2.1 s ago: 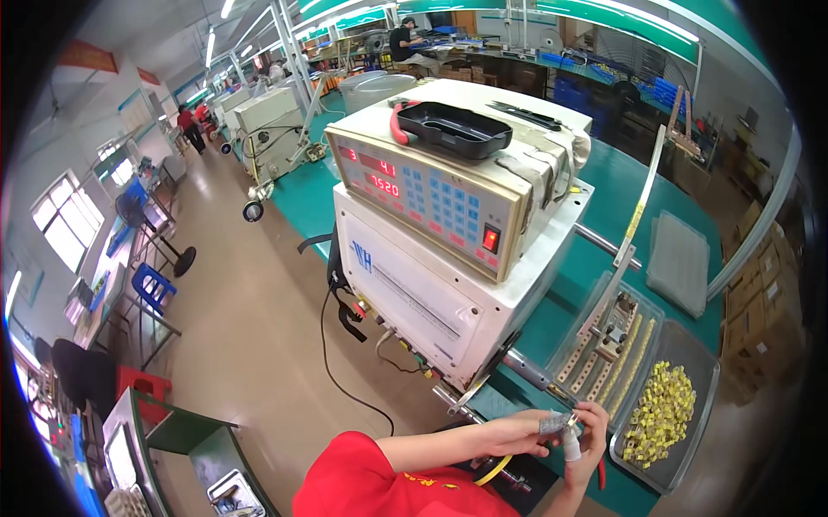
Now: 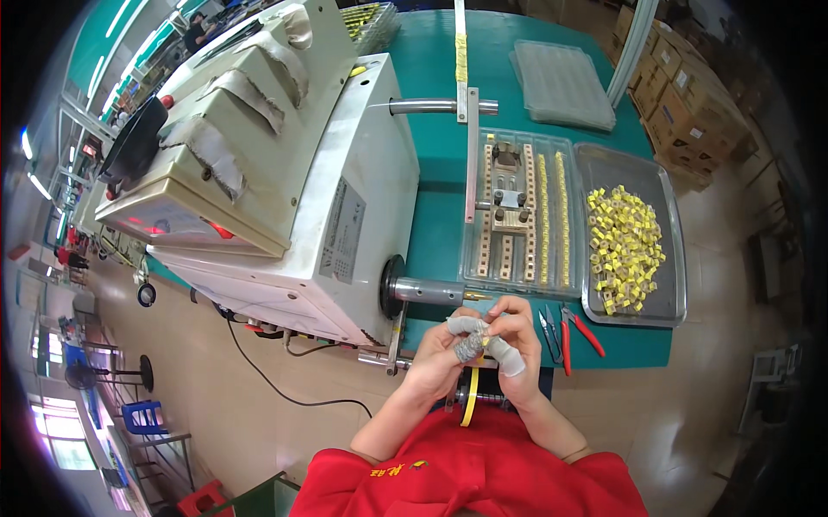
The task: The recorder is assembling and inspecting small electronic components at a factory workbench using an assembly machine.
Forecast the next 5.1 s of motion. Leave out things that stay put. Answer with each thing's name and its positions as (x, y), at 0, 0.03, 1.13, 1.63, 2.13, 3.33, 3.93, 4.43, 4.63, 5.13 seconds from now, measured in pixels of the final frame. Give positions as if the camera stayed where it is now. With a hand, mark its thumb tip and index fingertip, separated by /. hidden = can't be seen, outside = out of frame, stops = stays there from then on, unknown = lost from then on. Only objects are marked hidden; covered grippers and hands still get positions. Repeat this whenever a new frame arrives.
small yellow-taped transformer coil: (485, 341) (485, 341) (490, 343) (489, 341) (486, 343) (484, 324) (481, 339) (488, 349) stops
left hand: (479, 340)/(483, 328) (480, 340)/(483, 328) (476, 347)/(485, 338) (473, 348)/(481, 337) (476, 349)/(484, 333) (470, 333)/(478, 315) (473, 346)/(487, 324) (485, 352)/(491, 340) stops
right hand: (488, 346)/(490, 332) (488, 346)/(490, 333) (486, 352)/(495, 338) (484, 353)/(493, 337) (477, 357)/(492, 337) (489, 337)/(498, 321) (481, 352)/(493, 329) (491, 344)/(502, 339) (492, 351)/(500, 345) (498, 357)/(504, 348)

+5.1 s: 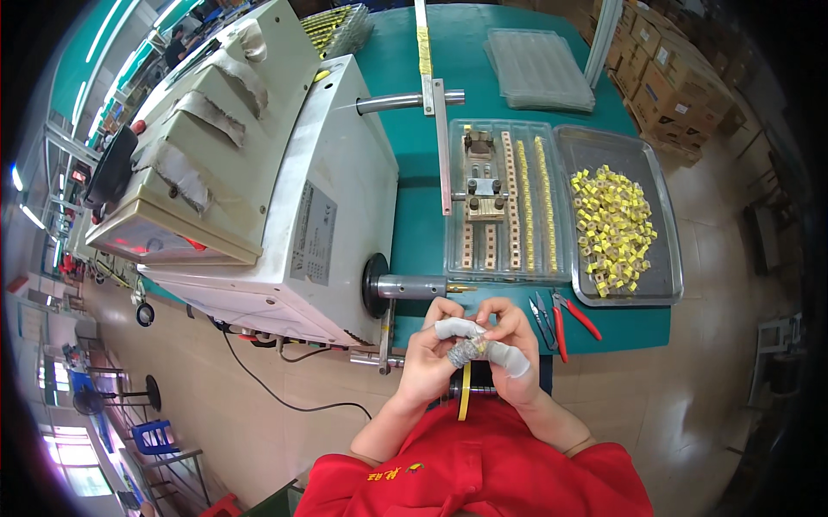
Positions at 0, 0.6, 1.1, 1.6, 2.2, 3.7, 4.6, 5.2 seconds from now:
small yellow-taped transformer coil: (480, 345) (478, 340) (483, 344) (486, 343) (480, 340) (543, 149) hidden hidden
left hand: (479, 346)/(480, 333) (472, 341)/(480, 333) (477, 347)/(483, 336) (483, 348)/(487, 334) (477, 344)/(478, 325) (465, 340)/(477, 347) (440, 372)/(454, 376) (446, 382)/(459, 386)
right hand: (486, 349)/(491, 339) (475, 349)/(490, 334) (481, 350)/(494, 339) (471, 360)/(493, 338) (471, 357)/(485, 332) (545, 162)/(547, 148) (530, 158)/(524, 146) (522, 267)/(519, 256)

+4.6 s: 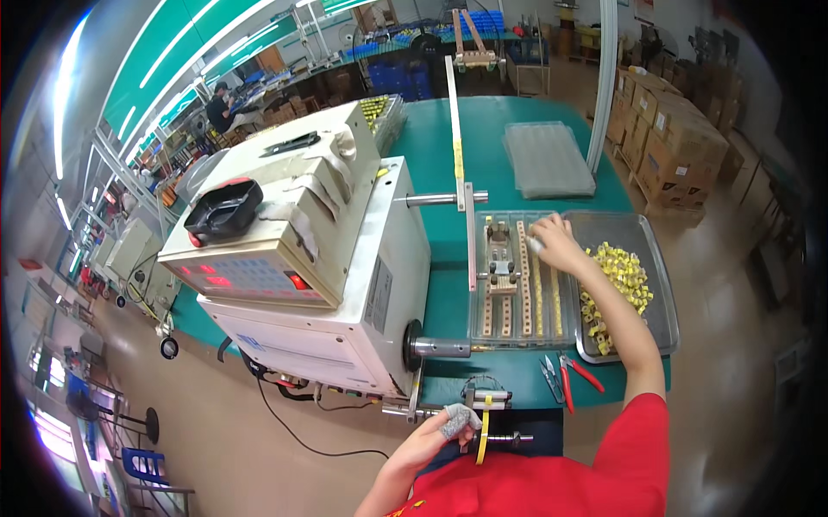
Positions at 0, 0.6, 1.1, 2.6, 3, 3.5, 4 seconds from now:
left hand: (463, 419)/(474, 425) (468, 428)/(478, 434) (457, 422)/(470, 427) (217, 245)/(196, 214) (204, 253)/(182, 230) (180, 259)/(152, 229) unknown
right hand: (540, 243)/(535, 233) (533, 335)/(531, 325) (529, 321)/(529, 312) (275, 210)/(269, 174) (258, 246)/(252, 217) (290, 479)/(303, 439) (193, 464)/(160, 387)

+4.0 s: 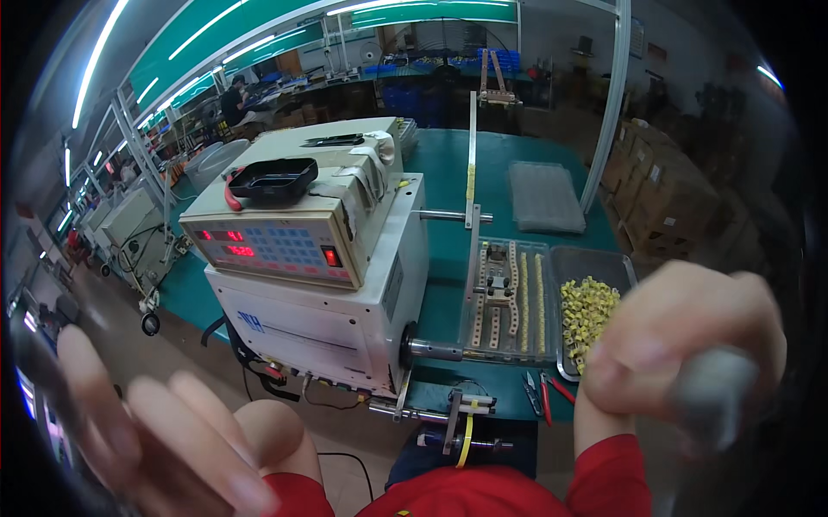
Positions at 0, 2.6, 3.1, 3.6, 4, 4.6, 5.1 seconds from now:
small yellow-taped transformer coil: hidden hidden hidden (515, 339) (487, 387) (475, 384) (475, 383)
left hand: (108, 449)/(85, 322) (338, 397)/(344, 339) (317, 428)/(326, 381) (421, 390)/(437, 381) (469, 374)/(492, 384) (464, 381)/(483, 379) (469, 379)/(485, 374)

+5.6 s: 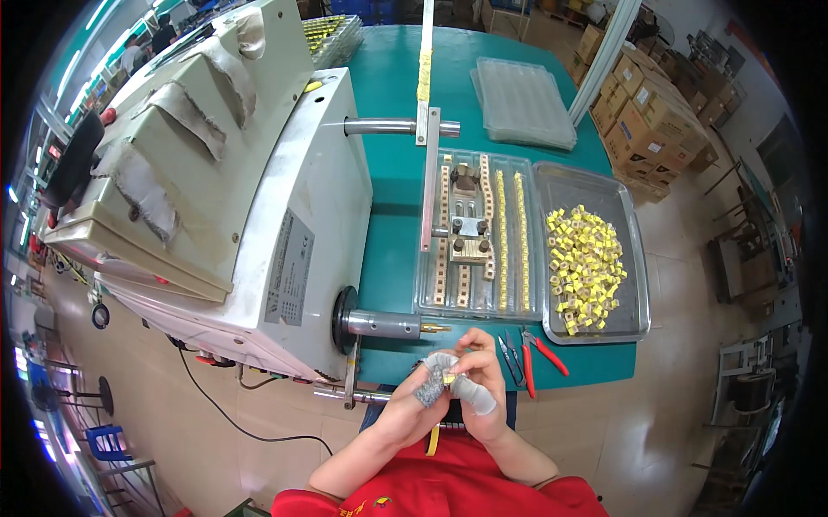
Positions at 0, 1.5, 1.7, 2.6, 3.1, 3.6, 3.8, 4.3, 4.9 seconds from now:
small yellow-taped transformer coil: (449, 379) (449, 373) (436, 370) (448, 358) (439, 365) (447, 378) (449, 385) (446, 382) (441, 378)
left hand: (442, 377)/(459, 360) (439, 377)/(446, 360) (428, 372)/(435, 358) (433, 365)/(443, 345) (431, 371)/(444, 361) (444, 383)/(456, 371) (447, 384)/(457, 372) (444, 381)/(450, 366) (437, 381)/(447, 364)
right hand: (451, 384)/(456, 369) (446, 387)/(455, 368) (433, 382)/(441, 357) (449, 379)/(456, 354) (441, 382)/(450, 359) (446, 382)/(459, 373) (449, 382)/(463, 376) (448, 388)/(457, 378) (441, 389)/(452, 375)

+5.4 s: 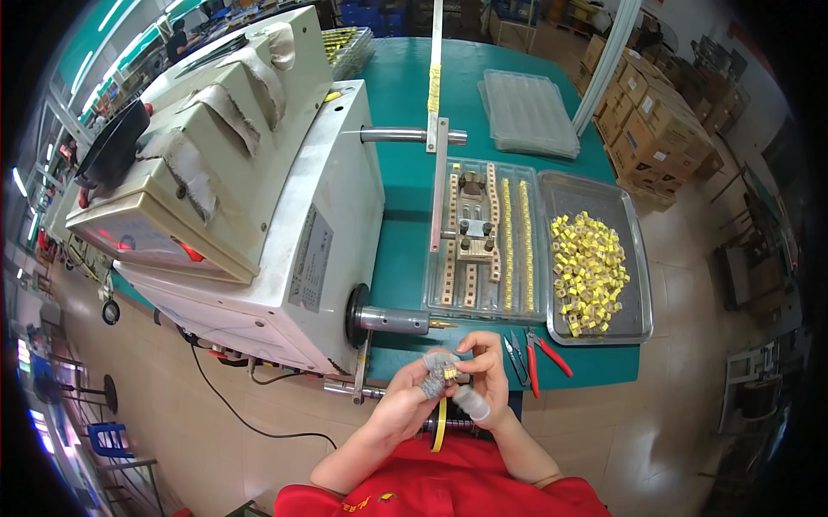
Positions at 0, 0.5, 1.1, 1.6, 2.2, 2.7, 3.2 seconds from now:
left hand: (447, 377)/(456, 365) (451, 376)/(455, 361) (451, 370)/(453, 356) (440, 366)/(445, 357) (422, 361)/(434, 354) (421, 368)/(428, 357) (404, 371)/(407, 344)
right hand: (444, 388)/(462, 370) (441, 393)/(463, 368) (448, 384)/(464, 365) (455, 378)/(464, 352) (504, 313)/(501, 299) (499, 315)/(491, 299) (508, 317)/(504, 299)

